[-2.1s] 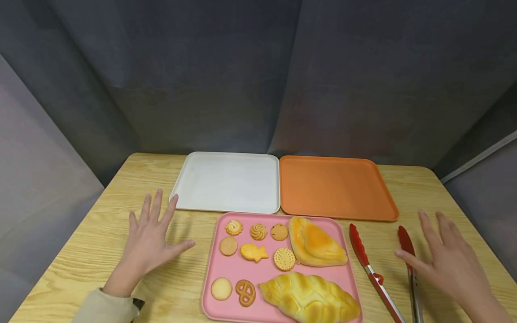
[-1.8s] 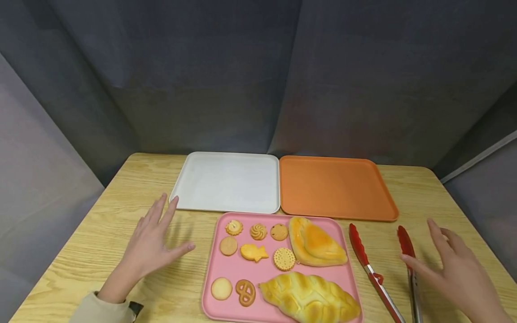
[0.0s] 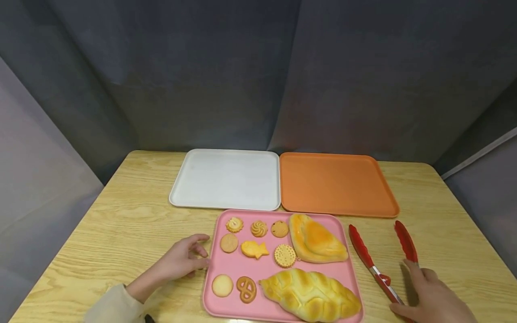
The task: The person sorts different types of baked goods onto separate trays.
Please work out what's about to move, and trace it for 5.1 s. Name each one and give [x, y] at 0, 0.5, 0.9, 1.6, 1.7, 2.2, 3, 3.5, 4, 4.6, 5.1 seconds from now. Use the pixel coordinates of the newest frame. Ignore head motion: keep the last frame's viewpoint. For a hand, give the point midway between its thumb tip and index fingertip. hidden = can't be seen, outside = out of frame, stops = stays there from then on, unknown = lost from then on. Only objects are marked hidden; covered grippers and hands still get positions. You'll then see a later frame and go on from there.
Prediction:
red-tipped metal tongs: [399, 276] [410, 277] [415, 276] [426, 275] [423, 274] [401, 267] [372, 257] [370, 256] [373, 255] [369, 240] [360, 223]
triangular bread: [315, 240] [315, 240] [315, 240] [315, 240] [315, 240] [315, 240] [315, 240] [316, 240] [318, 237] [316, 222] [308, 207]
right hand: [399, 280] [418, 285] unknown

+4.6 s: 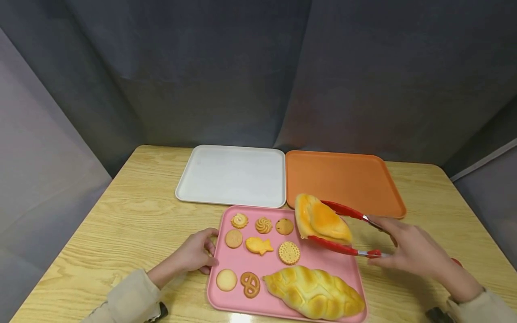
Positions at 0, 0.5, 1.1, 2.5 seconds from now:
red-tipped metal tongs: [375, 240] [367, 223] [350, 202] [303, 169]
triangular bread: [321, 221] [313, 205] [301, 188] [268, 161]
right hand: [370, 238] [362, 221] [348, 201] [305, 169]

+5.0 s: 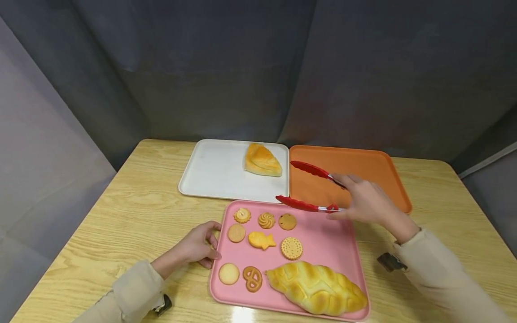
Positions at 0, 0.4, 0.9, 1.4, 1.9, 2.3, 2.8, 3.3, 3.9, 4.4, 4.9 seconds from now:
red-tipped metal tongs: [334, 196] [344, 209] [356, 228] [371, 247] [382, 271] [382, 288] [381, 289] [387, 290] [385, 289] [384, 273] [373, 254]
long braided bread: [316, 287] [316, 287] [316, 287] [316, 287] [316, 287] [316, 287] [316, 284] [316, 282] [315, 280] [314, 262] [306, 241]
right hand: [335, 195] [344, 208] [355, 226] [369, 246] [378, 268] [375, 284] [375, 285] [380, 287] [380, 286] [381, 272] [371, 254]

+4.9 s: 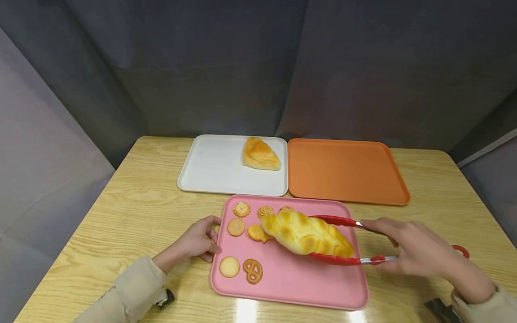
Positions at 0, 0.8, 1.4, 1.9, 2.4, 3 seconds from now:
red-tipped metal tongs: [372, 244] [351, 221] [335, 200] [320, 186] [302, 177] [279, 171]
long braided bread: [305, 233] [290, 209] [279, 188] [268, 176] [253, 170] [235, 167]
right hand: [369, 244] [350, 221] [334, 201] [321, 187] [303, 179] [282, 173]

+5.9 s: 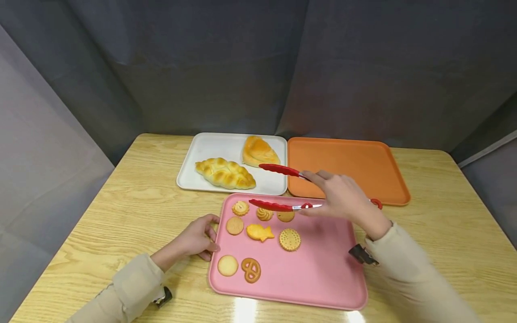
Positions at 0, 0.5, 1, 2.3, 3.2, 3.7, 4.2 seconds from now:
red-tipped metal tongs: [306, 193] [322, 201] [333, 209] [351, 244] [347, 243] [349, 236] [350, 222]
round dotted cracker: [289, 239] [289, 239] [289, 239] [289, 239] [291, 236] [293, 226] [296, 213]
right hand: [308, 193] [321, 202] [334, 209] [349, 244] [342, 244] [347, 236] [350, 222]

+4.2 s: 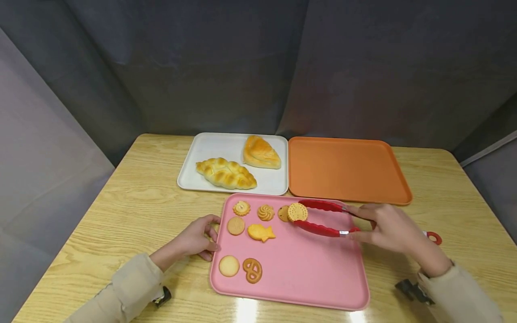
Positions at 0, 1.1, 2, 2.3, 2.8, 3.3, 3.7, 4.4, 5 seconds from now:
red-tipped metal tongs: [351, 222] [351, 195] [348, 188] [352, 193] [352, 207] [346, 219] [341, 223] [335, 220] [339, 212]
round dotted cracker: [297, 213] [302, 182] stops
chocolate chip cookie: [285, 214] [285, 214] [285, 214] [285, 214] [285, 214] [285, 214] [285, 214] [288, 212] [290, 204]
right hand: [352, 221] [352, 192] [346, 184] [350, 190] [351, 204] [344, 217] [338, 221] [332, 218] [338, 211]

